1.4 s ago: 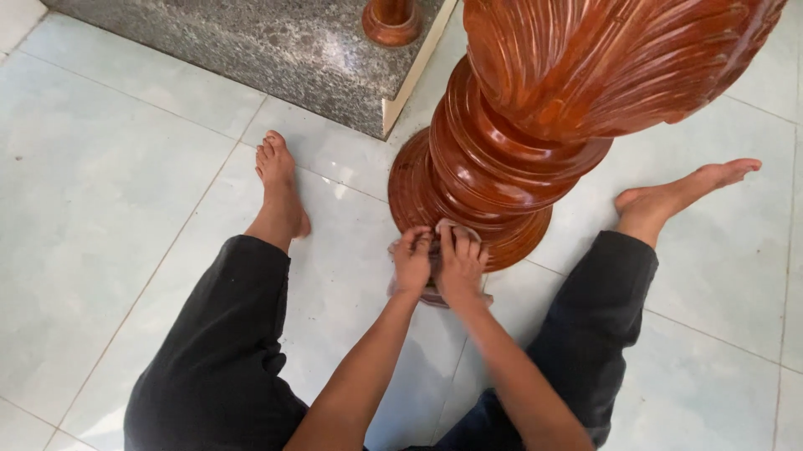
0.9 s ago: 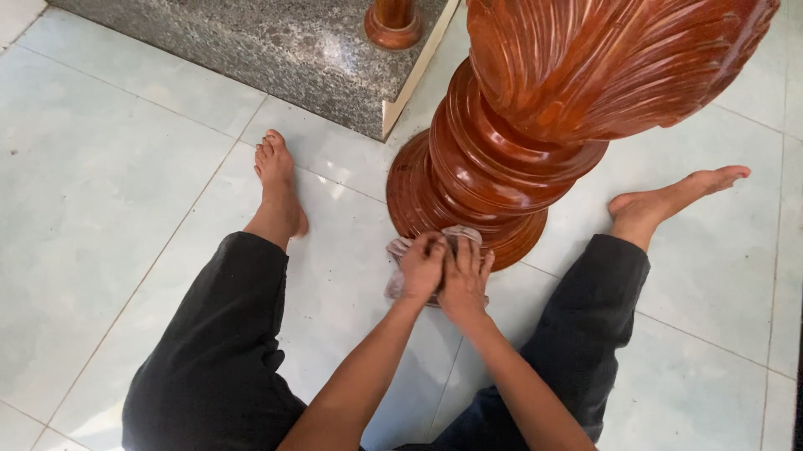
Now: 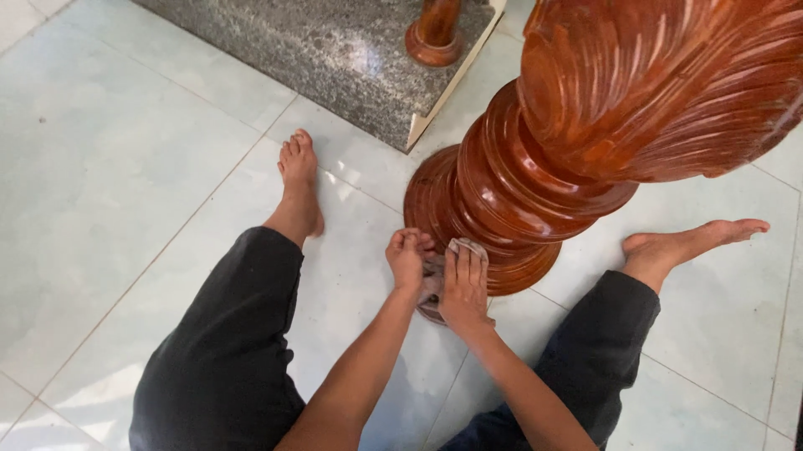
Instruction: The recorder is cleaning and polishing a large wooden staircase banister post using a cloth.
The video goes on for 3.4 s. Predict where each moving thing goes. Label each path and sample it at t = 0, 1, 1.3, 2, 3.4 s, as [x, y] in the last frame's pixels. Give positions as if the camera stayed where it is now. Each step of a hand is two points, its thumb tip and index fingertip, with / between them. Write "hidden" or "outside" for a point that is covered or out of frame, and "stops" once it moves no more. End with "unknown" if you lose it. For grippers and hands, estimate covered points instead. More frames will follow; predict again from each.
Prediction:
pinkish-grey cleaning cloth: [442, 278] [450, 287] [466, 291] [506, 285] [474, 275]
left hand: [412, 232]/[418, 232] [397, 227]/[402, 228] [418, 238]/[421, 238] [464, 256]/[459, 246] [438, 250]/[436, 247]
right hand: [446, 282]/[452, 247] [471, 289]/[478, 255] [511, 266]/[531, 250] [565, 223]/[569, 209] [459, 255]/[451, 225]

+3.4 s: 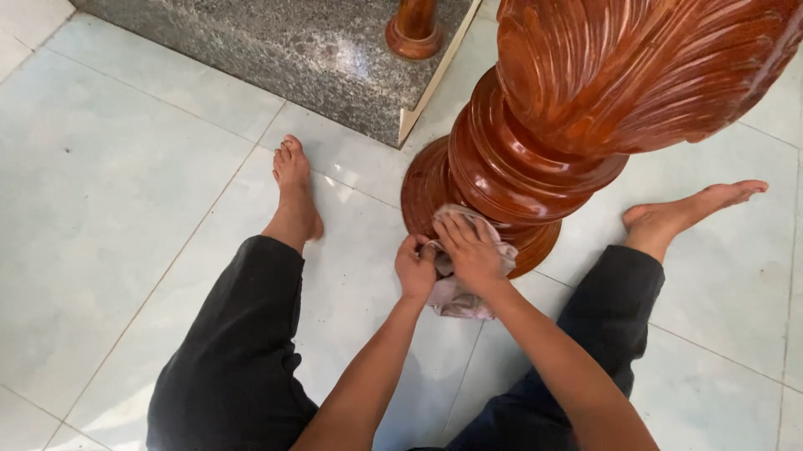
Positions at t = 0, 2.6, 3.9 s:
pinkish-grey cleaning cloth: [467, 268] [289, 94] hidden
left hand: [429, 246]/[427, 243] outside outside
right hand: [450, 249]/[440, 220] [290, 64]/[293, 53] unknown

